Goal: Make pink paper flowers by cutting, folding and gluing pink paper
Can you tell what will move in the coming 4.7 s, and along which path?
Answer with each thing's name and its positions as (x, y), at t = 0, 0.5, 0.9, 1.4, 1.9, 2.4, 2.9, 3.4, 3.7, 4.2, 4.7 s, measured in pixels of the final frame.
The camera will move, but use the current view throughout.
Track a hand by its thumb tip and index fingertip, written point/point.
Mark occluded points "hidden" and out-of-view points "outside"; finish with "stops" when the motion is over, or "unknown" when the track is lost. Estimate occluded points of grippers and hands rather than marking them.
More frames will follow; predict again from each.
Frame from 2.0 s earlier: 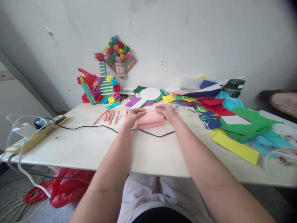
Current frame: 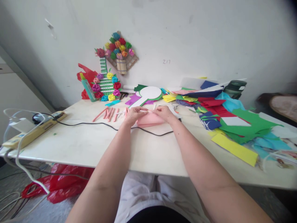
right hand: (152, 111)/(157, 115) (151, 111)/(150, 112) (153, 110)/(152, 110) (156, 109)/(155, 108) (160, 102)/(158, 107) (160, 103)/(157, 109) (156, 109)/(158, 111) stops

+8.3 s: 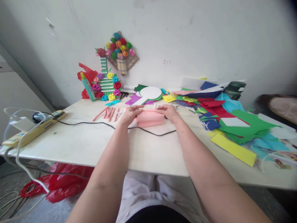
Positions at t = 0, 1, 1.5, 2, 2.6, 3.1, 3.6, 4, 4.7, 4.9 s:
left hand: (143, 111)/(144, 107) (145, 111)/(144, 112) (144, 111)/(144, 111) (144, 112)/(144, 110) (143, 112)/(143, 109) (144, 113)/(144, 111) (145, 114)/(145, 111) (143, 113)/(146, 111) (148, 115)/(145, 116) (148, 115)/(145, 116)

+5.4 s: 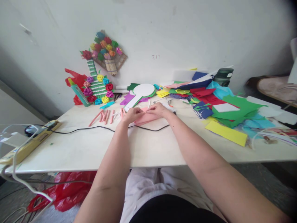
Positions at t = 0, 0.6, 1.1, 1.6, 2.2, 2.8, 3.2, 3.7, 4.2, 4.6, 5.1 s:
left hand: (146, 114)/(143, 116) (145, 112)/(142, 114) (145, 112)/(144, 111) (141, 110)/(141, 109) (139, 109)/(139, 108) (139, 109)/(139, 108) (140, 110)/(139, 107) (140, 110)/(140, 107) (140, 109)/(140, 107) (143, 111)/(143, 109) (141, 110)/(140, 107)
right hand: (147, 113)/(146, 113) (148, 110)/(148, 110) (147, 111)/(146, 109) (149, 109)/(148, 107) (149, 108)/(149, 106) (150, 106)/(150, 105) (150, 107)/(149, 104) (150, 107)/(149, 104) (156, 97)/(152, 102) (145, 108)/(144, 107) (148, 108)/(148, 108)

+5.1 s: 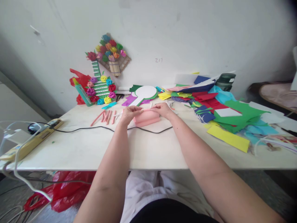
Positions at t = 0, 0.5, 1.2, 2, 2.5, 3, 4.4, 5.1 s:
left hand: (143, 112)/(142, 109) (142, 111)/(141, 110) (141, 110)/(141, 108) (140, 109)/(140, 108) (141, 109)/(141, 107) (142, 109)/(142, 107) (148, 111)/(143, 114) (146, 110)/(141, 116)
right hand: (150, 110)/(150, 110) (152, 107)/(153, 107) (153, 107)/(153, 106) (153, 107)/(153, 106) (154, 107)/(153, 105) (153, 108)/(153, 106) (150, 109)/(150, 109) (149, 110)/(150, 110)

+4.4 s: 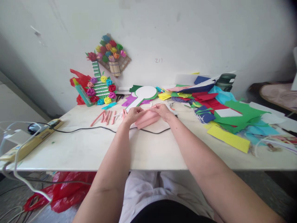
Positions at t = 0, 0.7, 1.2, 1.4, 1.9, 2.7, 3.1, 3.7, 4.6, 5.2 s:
pink paper sheet: (148, 118) (147, 118) (147, 119) (147, 119) (147, 119) (143, 112) stops
left hand: (148, 112)/(143, 115) (146, 111)/(141, 116) (146, 112)/(143, 116) (147, 112)/(144, 115) (148, 114)/(145, 116) (141, 107)/(138, 111) (140, 107)/(138, 110) (138, 106)/(137, 108) stops
right hand: (150, 109)/(150, 110) (149, 110)/(150, 110) (149, 111)/(149, 110) (149, 111)/(148, 109) (149, 110)/(147, 108) (152, 105)/(154, 109) (145, 114)/(150, 117) (150, 108)/(150, 109) (143, 120)/(140, 119) (150, 114)/(148, 112)

